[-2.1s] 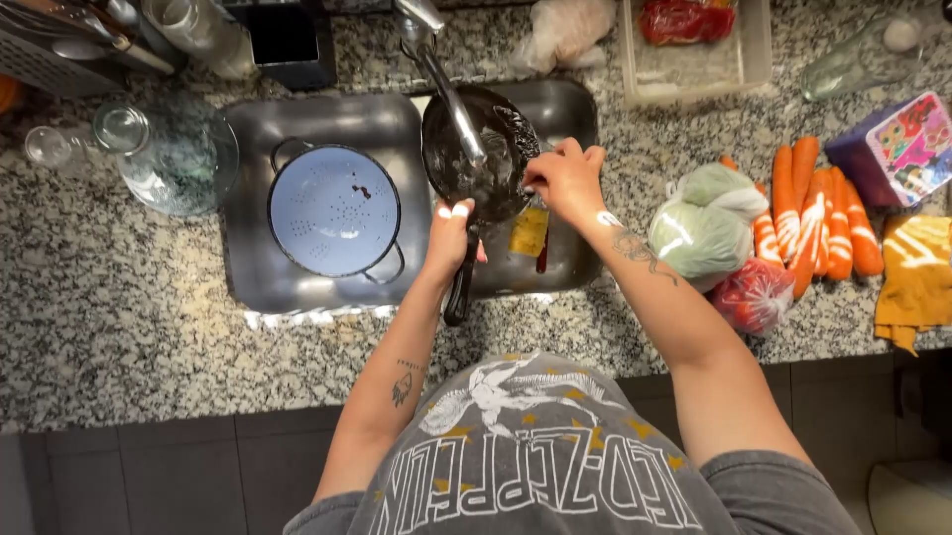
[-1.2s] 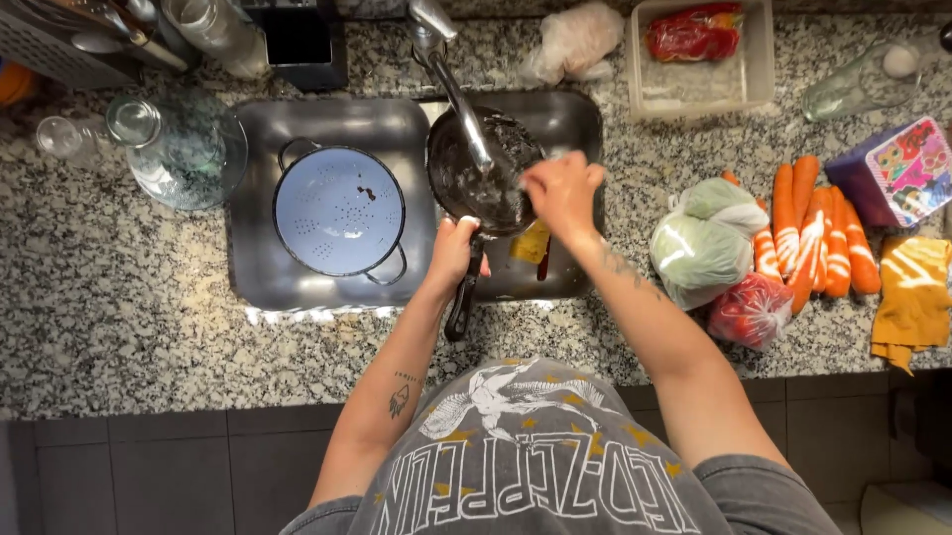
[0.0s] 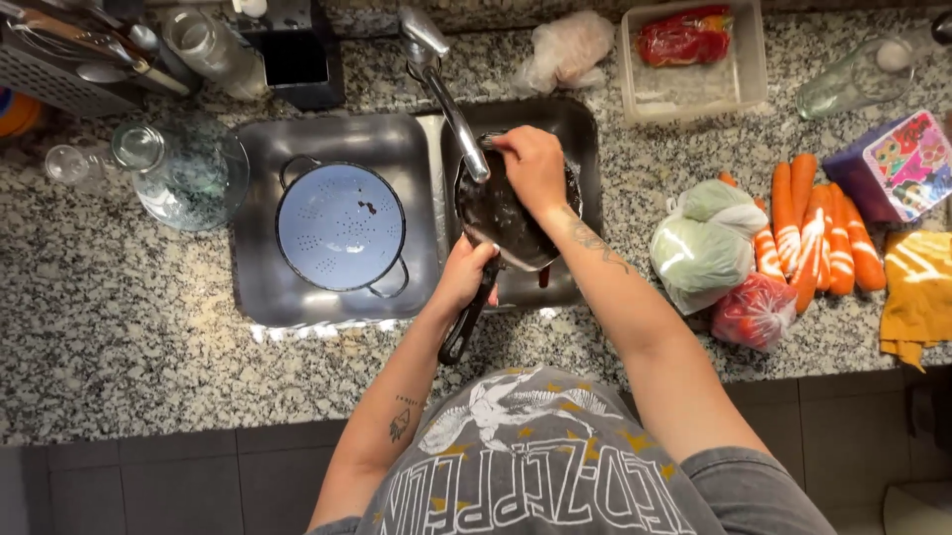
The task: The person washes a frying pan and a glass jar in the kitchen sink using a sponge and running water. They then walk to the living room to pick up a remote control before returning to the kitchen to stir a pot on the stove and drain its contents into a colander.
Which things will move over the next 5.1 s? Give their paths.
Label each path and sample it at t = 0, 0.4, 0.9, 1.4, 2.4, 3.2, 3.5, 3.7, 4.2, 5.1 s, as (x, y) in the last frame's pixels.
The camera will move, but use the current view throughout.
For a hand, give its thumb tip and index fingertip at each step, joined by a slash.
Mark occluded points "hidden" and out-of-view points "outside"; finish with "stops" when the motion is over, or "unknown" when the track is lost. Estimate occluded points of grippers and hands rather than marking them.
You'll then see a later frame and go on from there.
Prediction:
black frying pan: (515, 205) (520, 202) (526, 203) (520, 201) (527, 202) (521, 206) (476, 181) (472, 175) (478, 176) (508, 185)
steel wool scrubber: (492, 143) (512, 156) (501, 159) (487, 184) (473, 193) (509, 180) (523, 175) (517, 206) (523, 197) (472, 213)
left hand: (495, 250)/(498, 242) (499, 251)/(502, 238) (504, 252)/(508, 243) (498, 254)/(503, 244) (499, 255)/(502, 246) (496, 254)/(502, 251) (466, 236)/(467, 225) (462, 230)/(460, 217) (466, 232)/(464, 216) (493, 239)/(498, 245)
right hand: (503, 143)/(496, 145) (523, 161)/(516, 161) (510, 159)/(504, 161) (488, 185)/(487, 182) (473, 194)/(473, 196) (490, 167)/(483, 164) (528, 183)/(529, 179) (521, 215)/(519, 213) (530, 206)/(525, 204) (484, 219)/(477, 217)

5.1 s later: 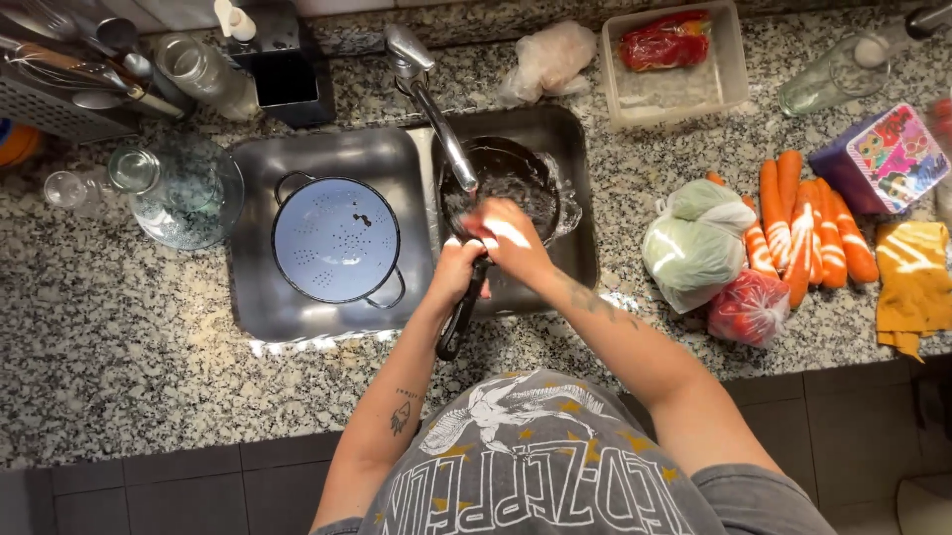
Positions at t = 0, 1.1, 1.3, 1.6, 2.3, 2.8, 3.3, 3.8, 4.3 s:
black frying pan: (500, 195) (538, 171) (543, 181) (495, 207) (440, 181) (437, 218) (325, 206) (327, 248) (327, 255)
steel wool scrubber: (466, 223) (500, 224) (506, 224) hidden hidden hidden hidden hidden hidden
left hand: (486, 248)/(492, 254) (487, 204)/(483, 199) (474, 195)/(475, 193) (437, 195)/(434, 183) (512, 199)/(492, 156) (379, 180)/(380, 179) (240, 214)/(243, 203) (271, 285)/(242, 268) (263, 308)/(255, 294)
right hand: (478, 229)/(471, 228) (578, 262)/(588, 264) (594, 270)/(598, 255) (588, 281)/(575, 242) (529, 248)/(523, 216) (530, 260)/(518, 230) (440, 218)/(426, 191) (452, 255)/(430, 228) (450, 222)/(425, 219)

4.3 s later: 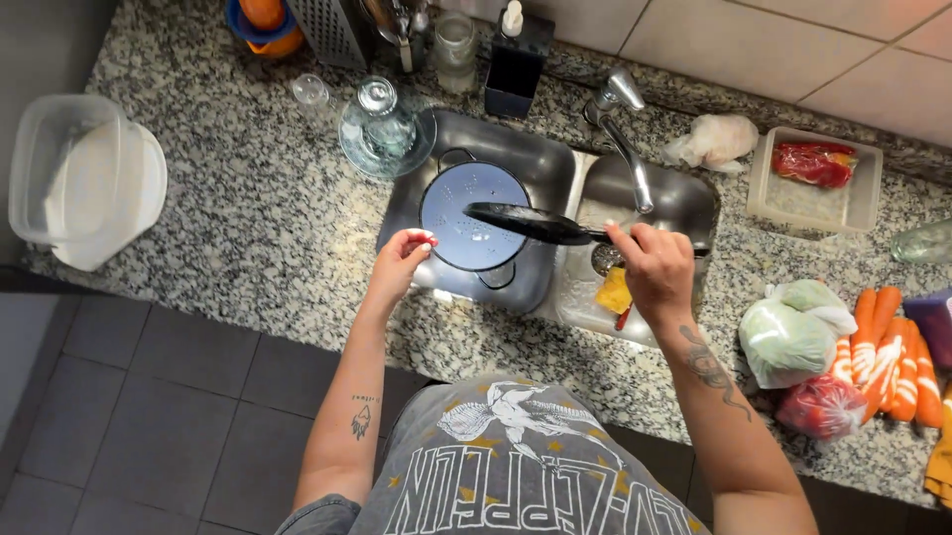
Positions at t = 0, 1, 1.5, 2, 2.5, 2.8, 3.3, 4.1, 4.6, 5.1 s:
black frying pan: (528, 223) (473, 207) outside outside outside outside outside outside hidden hidden
yellow sponge: (614, 291) (614, 291) (614, 291) (614, 291) (614, 291) (614, 291) (617, 290) (622, 288) (627, 295) (633, 304)
red-handled fork: (625, 311) (625, 311) (625, 311) (625, 311) (625, 311) (625, 311) (625, 311) (625, 311) (625, 311) (605, 279)
left hand: (430, 249)/(428, 234) (432, 213)/(421, 169) (455, 157)/(450, 130) (414, 87)/(416, 69) (410, 81)/(415, 67) (407, 86)/(412, 63) (419, 95)/(416, 68) (534, 257)/(543, 253) (578, 292)/(586, 290) (632, 277)/(617, 272)
right hand: (631, 235)/(610, 226) (585, 241)/(566, 233) (639, 38)/(644, 2) outside outside outside (522, 67)/(515, 62) (619, 255)/(622, 254) (594, 313)/(592, 309) (616, 267)/(625, 265)

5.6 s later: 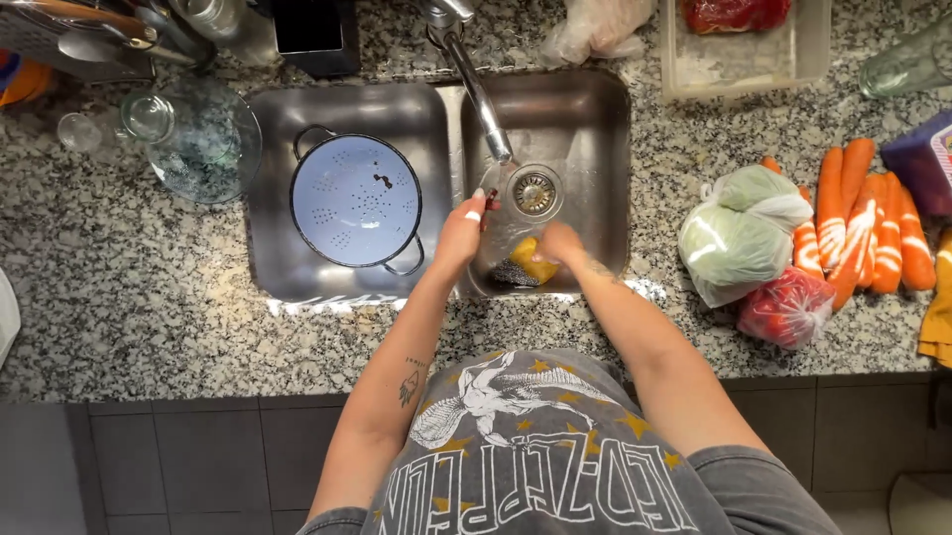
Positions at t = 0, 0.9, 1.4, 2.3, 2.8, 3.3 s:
yellow sponge: (531, 259) (492, 195) (521, 184) (541, 155) hidden hidden
red-handled fork: (489, 201) (487, 213) (482, 195) (473, 191) (518, 199) (520, 182)
left hand: (482, 193)/(498, 212) (485, 229)/(480, 240) (469, 219)/(482, 224) (458, 226)/(465, 247) (501, 177)/(495, 161) (508, 170)/(505, 156)
right hand: (534, 259)/(545, 248) (493, 157)/(501, 150) (546, 127)/(511, 148) (541, 91)/(525, 111) (504, 170)/(503, 166) (517, 199)/(518, 192)

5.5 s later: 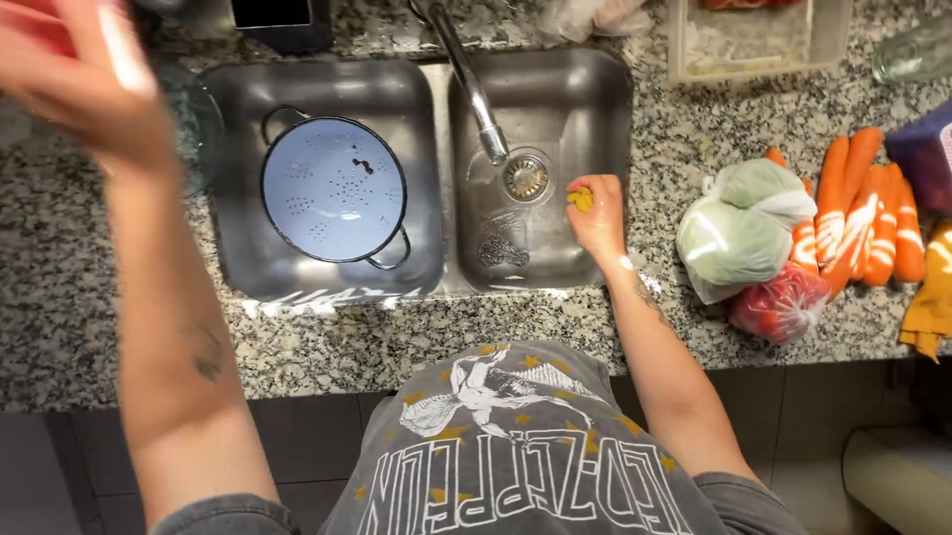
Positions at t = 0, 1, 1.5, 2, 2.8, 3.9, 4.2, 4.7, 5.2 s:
yellow sponge: (580, 198) (570, 231) stops
round metal sink strainer: (525, 177) (533, 171) (531, 174) (560, 221) (527, 272) (564, 223) (565, 219) (569, 222) (590, 214)
right hand: (573, 212)/(575, 185) (547, 193)/(549, 190) (532, 178)/(533, 175) (568, 202)/(550, 212) (529, 264)/(534, 253) (585, 196)/(579, 187) (590, 189)/(582, 182) (594, 187)/(585, 180) (603, 190)/(594, 180)

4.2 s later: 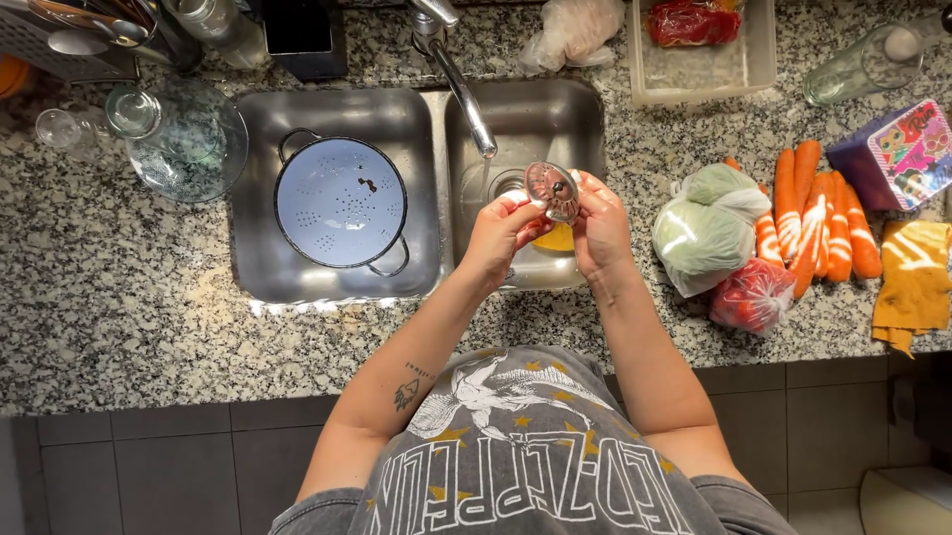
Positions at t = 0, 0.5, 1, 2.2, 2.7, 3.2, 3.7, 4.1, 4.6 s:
round metal sink strainer: (552, 192) (555, 192) (572, 179) (487, 179) (495, 176) (465, 178) (541, 169) (540, 157) (540, 157)
left hand: (544, 205)/(540, 200) (556, 210)/(554, 203) (547, 216)/(548, 212) (479, 241)/(488, 249) (449, 241)/(460, 248) (440, 240)/(451, 248) (448, 240)/(458, 248) (447, 231)/(456, 240) (451, 231)/(459, 242)
right hand: (574, 182)/(567, 177) (577, 178)/(569, 173) (585, 178)/(577, 170) (502, 186)/(502, 177) (512, 185)/(503, 186) (469, 174)/(479, 172) (543, 175)/(544, 171) (544, 228)/(544, 217) (539, 278)/(537, 278)

